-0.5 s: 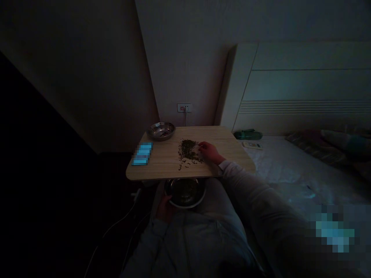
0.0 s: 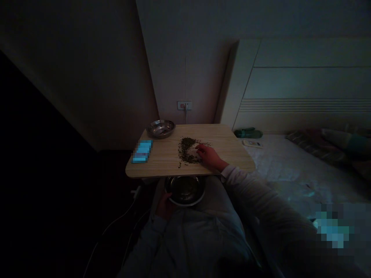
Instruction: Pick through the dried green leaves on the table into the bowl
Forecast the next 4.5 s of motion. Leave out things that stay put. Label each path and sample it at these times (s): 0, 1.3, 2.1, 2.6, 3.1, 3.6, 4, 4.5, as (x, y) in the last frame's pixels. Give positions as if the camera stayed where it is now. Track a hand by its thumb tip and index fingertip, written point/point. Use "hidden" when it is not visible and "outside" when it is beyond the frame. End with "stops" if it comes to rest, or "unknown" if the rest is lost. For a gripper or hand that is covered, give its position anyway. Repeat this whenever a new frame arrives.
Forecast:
small clear plastic scraper: (194, 150) (198, 157) (190, 167) (200, 163) (197, 163) (194, 167) (197, 160) (195, 161)
right hand: (198, 152)/(194, 149) (204, 160)/(201, 158) (197, 170)/(192, 166) (206, 164)/(203, 161) (203, 163)/(200, 161) (202, 169)/(197, 166) (204, 161)/(201, 159) (200, 162)/(197, 160)

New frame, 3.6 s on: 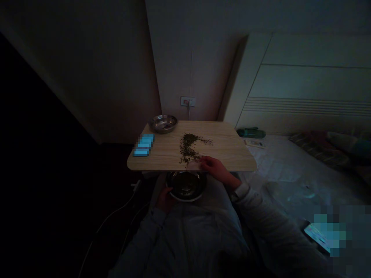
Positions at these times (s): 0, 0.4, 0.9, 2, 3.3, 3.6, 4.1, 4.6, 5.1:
small clear plastic scraper: (195, 163) (198, 156) (196, 157) (194, 160) (194, 161) (194, 160) (192, 159) (189, 159) (186, 160)
left hand: (173, 187)/(173, 180) (173, 187)/(173, 181) (173, 187)/(173, 180) (173, 187)/(173, 180) (173, 187)/(172, 180) (173, 187)/(171, 179) (172, 187)/(171, 179) (170, 187)/(168, 178) (169, 187)/(166, 178)
right hand: (202, 165)/(198, 162) (205, 158)/(202, 155) (201, 159)/(198, 157) (200, 162)/(197, 158) (201, 162)/(198, 159) (201, 163)/(197, 160) (197, 161)/(194, 158) (194, 161)/(190, 158) (192, 161)/(189, 157)

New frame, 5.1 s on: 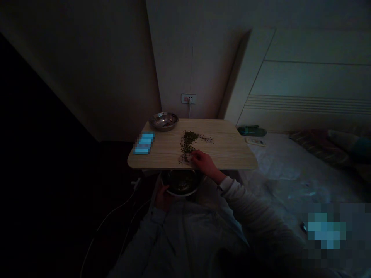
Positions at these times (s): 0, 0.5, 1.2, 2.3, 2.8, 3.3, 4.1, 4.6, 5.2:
small clear plastic scraper: (187, 158) (186, 158) (183, 162) (195, 158) (198, 154) (202, 148) (196, 145) (192, 147) (187, 151)
right hand: (193, 159)/(189, 155) (192, 160)/(188, 156) (190, 162)/(186, 159) (202, 159)/(199, 155) (203, 156)/(201, 154) (207, 150)/(204, 147) (201, 148)/(199, 145) (195, 150)/(193, 148) (192, 153)/(190, 151)

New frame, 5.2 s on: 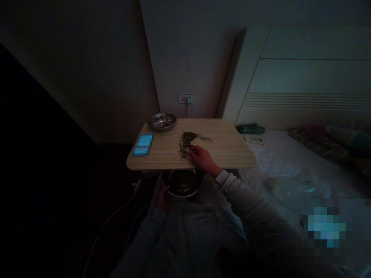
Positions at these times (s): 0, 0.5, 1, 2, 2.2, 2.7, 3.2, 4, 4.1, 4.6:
small clear plastic scraper: (186, 151) (184, 155) (187, 158) (183, 156) (182, 157) (183, 157) (182, 158) (184, 159) (184, 159) (179, 158)
right hand: (190, 153)/(189, 151) (189, 156)/(187, 152) (193, 159)/(189, 156) (189, 157)/(186, 153) (189, 157)/(185, 154) (189, 157)/(185, 154) (188, 158)/(184, 156) (189, 159)/(185, 156) (189, 159)/(185, 156) (185, 158)/(181, 154)

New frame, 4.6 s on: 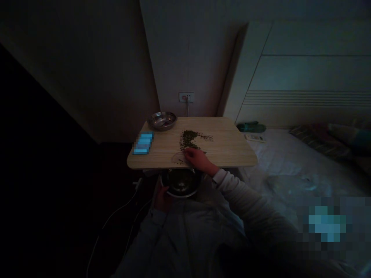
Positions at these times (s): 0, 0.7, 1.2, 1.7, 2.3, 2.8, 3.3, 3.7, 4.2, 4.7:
steel bowl with green bits: (181, 181) (182, 182) (179, 182) (179, 180) (180, 181) (184, 182) (189, 183) stops
small clear plastic scraper: (180, 157) (204, 160) (186, 155) (184, 155) (193, 147) stops
left hand: (169, 185)/(166, 177) (168, 185)/(166, 177) (166, 185)/(165, 178) (166, 185)/(165, 176) (167, 184)/(166, 175) (171, 185)/(171, 179) (177, 186)/(177, 180) (178, 186)/(178, 179) (177, 186)/(176, 177) (177, 186)/(177, 176)
right hand: (186, 156)/(182, 153) (211, 161)/(208, 158) (191, 157)/(187, 154) (189, 156)/(186, 152) (199, 149)/(196, 146) (203, 147)/(199, 144) (202, 149)/(197, 144) (201, 149)/(196, 144) (201, 149)/(197, 145) (200, 151)/(196, 148)

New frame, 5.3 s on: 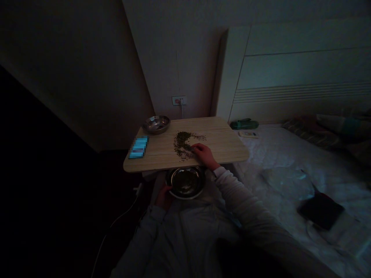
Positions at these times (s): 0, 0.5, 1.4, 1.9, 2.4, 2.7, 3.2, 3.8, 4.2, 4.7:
small clear plastic scraper: (188, 148) (189, 148) (187, 151) (184, 154) (184, 157) (185, 157) (193, 149) (189, 143) (187, 144) (186, 146)
right hand: (194, 150)/(190, 148) (194, 150)/(190, 148) (192, 152)/(189, 150) (190, 154)/(186, 151) (191, 157)/(185, 154) (190, 157)/(186, 155) (200, 151)/(196, 149) (192, 145)/(189, 142) (189, 147)/(186, 144) (190, 149)/(186, 146)

